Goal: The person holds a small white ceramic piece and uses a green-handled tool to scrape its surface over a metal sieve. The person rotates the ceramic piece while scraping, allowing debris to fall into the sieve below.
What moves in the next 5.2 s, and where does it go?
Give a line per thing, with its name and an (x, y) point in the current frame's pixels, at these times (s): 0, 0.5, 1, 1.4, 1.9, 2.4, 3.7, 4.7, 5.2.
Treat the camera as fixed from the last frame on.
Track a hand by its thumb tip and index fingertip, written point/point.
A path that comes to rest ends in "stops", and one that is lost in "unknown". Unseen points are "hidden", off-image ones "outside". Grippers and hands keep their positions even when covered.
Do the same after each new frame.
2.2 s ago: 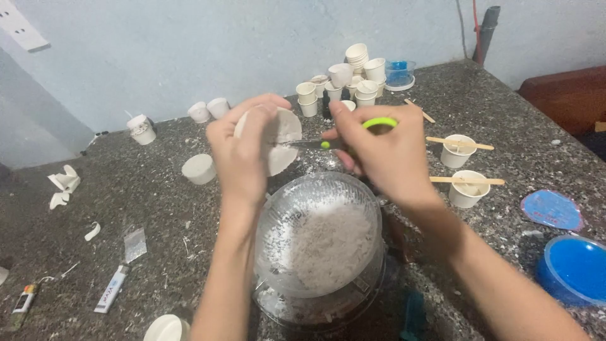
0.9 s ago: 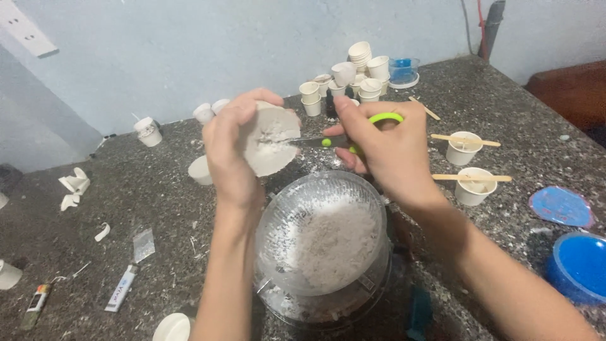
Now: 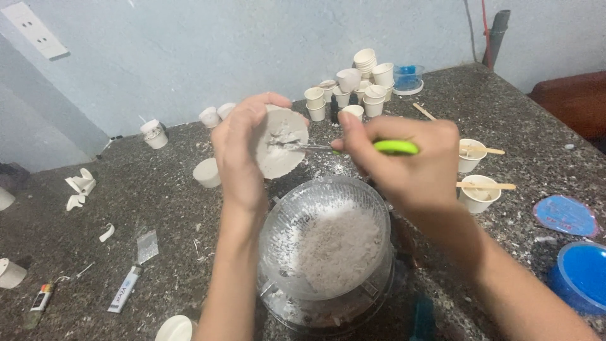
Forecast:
green-handled scissors: (355, 148) (342, 160) (356, 147) (359, 145) (356, 150) (331, 167) (352, 143) (352, 149) (357, 153)
left hand: (257, 106)/(296, 107) (286, 110)/(300, 111) (262, 101)/(300, 107) (268, 109)/(302, 110) (269, 106)/(302, 108) (278, 106)/(302, 106) (298, 107)/(304, 102) (267, 104)/(299, 114) (287, 109)/(301, 115)
right hand: (343, 131)/(337, 165) (327, 146)/(342, 172) (343, 108)/(333, 144) (347, 109)/(340, 147) (339, 136)/(339, 163) (320, 147)/(338, 176) (348, 112)/(335, 133) (345, 116)/(335, 145) (340, 136)/(353, 172)

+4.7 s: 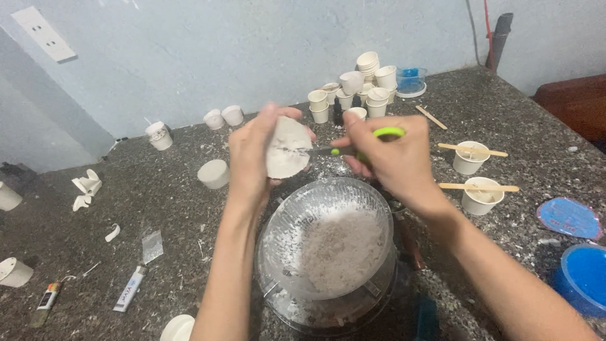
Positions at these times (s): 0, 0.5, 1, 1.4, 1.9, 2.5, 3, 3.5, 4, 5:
round white ceramic piece: (286, 148) (289, 147) (296, 148) (296, 154) (303, 162) (292, 159) (314, 178) (289, 177) (273, 188) (266, 183)
green-handled scissors: (354, 149) (359, 152) (343, 156) (350, 152) (354, 160) (334, 166) (348, 175) (324, 151) (300, 193) (296, 176)
left hand: (272, 105)/(302, 115) (291, 109)/(305, 115) (292, 109)/(304, 112) (294, 112)/(310, 117) (310, 134)/(327, 133) (281, 133)/(306, 138) (341, 229)/(337, 126) (292, 190)/(295, 132) (280, 230)/(294, 149) (279, 218)/(280, 136)
right hand: (348, 116)/(338, 145) (343, 135)/(355, 170) (326, 133)/(337, 174) (331, 129)/(345, 171) (335, 153)/(346, 178) (313, 160)/(318, 189) (327, 183)/(334, 181) (310, 115)/(307, 153) (294, 209)/(302, 196) (284, 179)/(293, 184)

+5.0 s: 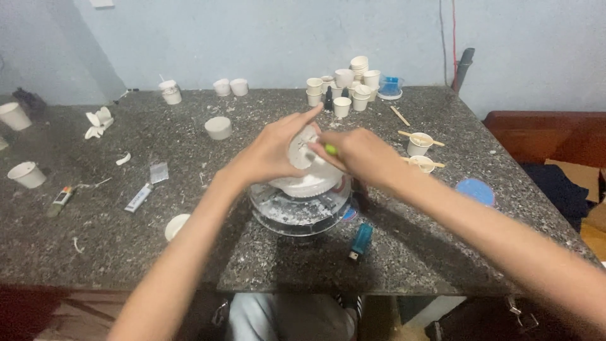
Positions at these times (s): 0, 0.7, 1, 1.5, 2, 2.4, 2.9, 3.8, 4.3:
round white ceramic piece: (302, 148) (306, 129) (306, 129) (293, 140) (290, 143) (308, 152) (277, 147) (291, 145) (294, 148)
green-handled scissors: (325, 148) (329, 119) (336, 126) (359, 145) (344, 140) (339, 142) (359, 135) (330, 134) (332, 134)
left hand: (306, 179)/(322, 111) (307, 136)/(326, 75) (310, 158)/(326, 83) (297, 171)/(305, 122) (298, 176)/(298, 120) (303, 175)/(317, 127) (286, 177)/(285, 123) (301, 177)/(297, 123) (303, 177)/(303, 122)
right hand: (316, 147)/(320, 155) (334, 99)/(337, 115) (324, 117)/(325, 134) (354, 145)/(355, 140) (337, 130)/(343, 145) (331, 126)/(334, 155) (349, 113)/(360, 152) (320, 124)/(331, 146) (322, 120)/(332, 139)

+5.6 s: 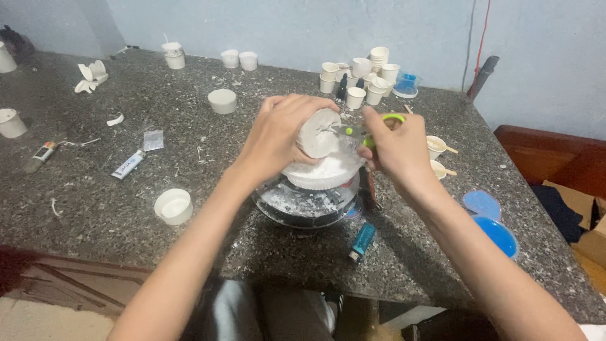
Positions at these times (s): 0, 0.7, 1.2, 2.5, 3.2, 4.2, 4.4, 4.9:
round white ceramic piece: (319, 134) (314, 131) (313, 129) (322, 128) (323, 138) (322, 117) (319, 117) (328, 135)
green-handled scissors: (365, 132) (352, 140) (372, 132) (358, 113) (352, 148) (357, 118) (353, 121) (362, 136)
left hand: (320, 165)/(337, 105) (317, 168)/(332, 107) (319, 163)/(329, 102) (320, 159)/(336, 102) (325, 173)/(334, 122) (326, 146)/(338, 93) (316, 157)/(333, 101) (322, 165)/(355, 126)
right hand: (363, 109)/(357, 138) (346, 136)/(357, 140) (365, 124)/(379, 132) (348, 98)/(358, 131) (348, 156)/(353, 145) (351, 109)/(351, 124) (342, 119)/(349, 144) (346, 127)/(347, 150)

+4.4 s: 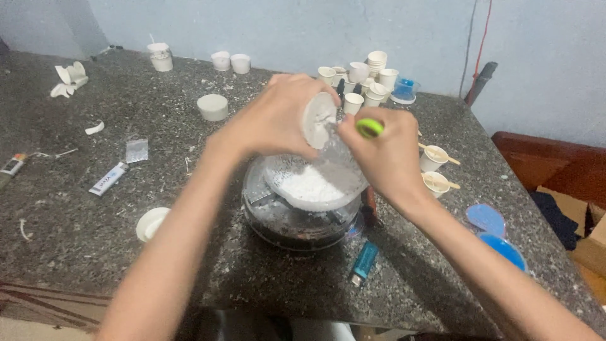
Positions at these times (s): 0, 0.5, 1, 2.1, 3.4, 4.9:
round white ceramic piece: (317, 120) (327, 140) (340, 133) (325, 123) (323, 141) (326, 145)
green-handled scissors: (352, 125) (362, 140) (377, 137) (370, 123) (377, 159) (368, 152)
left hand: (315, 162)/(332, 104) (321, 170)/(355, 130) (345, 160)/(369, 115) (338, 164)/(356, 92) (317, 180)/(357, 130) (319, 186)/(361, 140)
right hand: (341, 123)/(348, 148) (346, 132)/(347, 155) (374, 130)/(374, 149) (367, 112)/(355, 135) (375, 151)/(388, 188) (349, 149)/(363, 167)

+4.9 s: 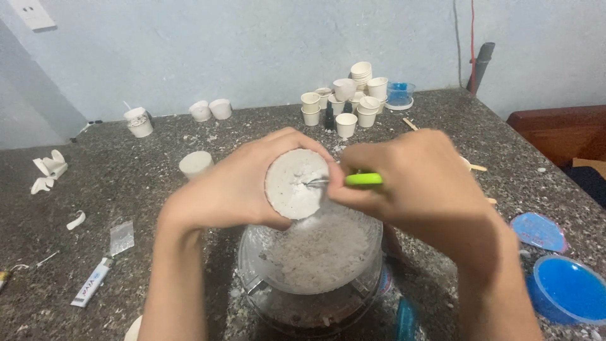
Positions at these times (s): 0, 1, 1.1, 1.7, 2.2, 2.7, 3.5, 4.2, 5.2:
green-handled scissors: (343, 181) (368, 183) (345, 184) (355, 181) (362, 182) (342, 181) (353, 182) (333, 184) (354, 162)
left hand: (299, 228)/(331, 172) (302, 211)/(325, 153) (295, 208)/(322, 153) (311, 222)/(332, 161) (298, 211)/(322, 151) (295, 219)/(327, 163) (307, 224)/(334, 167) (307, 233)/(336, 173) (314, 212)/(337, 153)
right hand: (322, 183)/(342, 197) (357, 172)/(377, 202) (343, 172)/(355, 189) (350, 170)/(369, 200) (355, 168)/(371, 196) (337, 169)/(366, 197) (345, 177)/(353, 197) (321, 187)/(331, 190) (341, 153)/(360, 188)

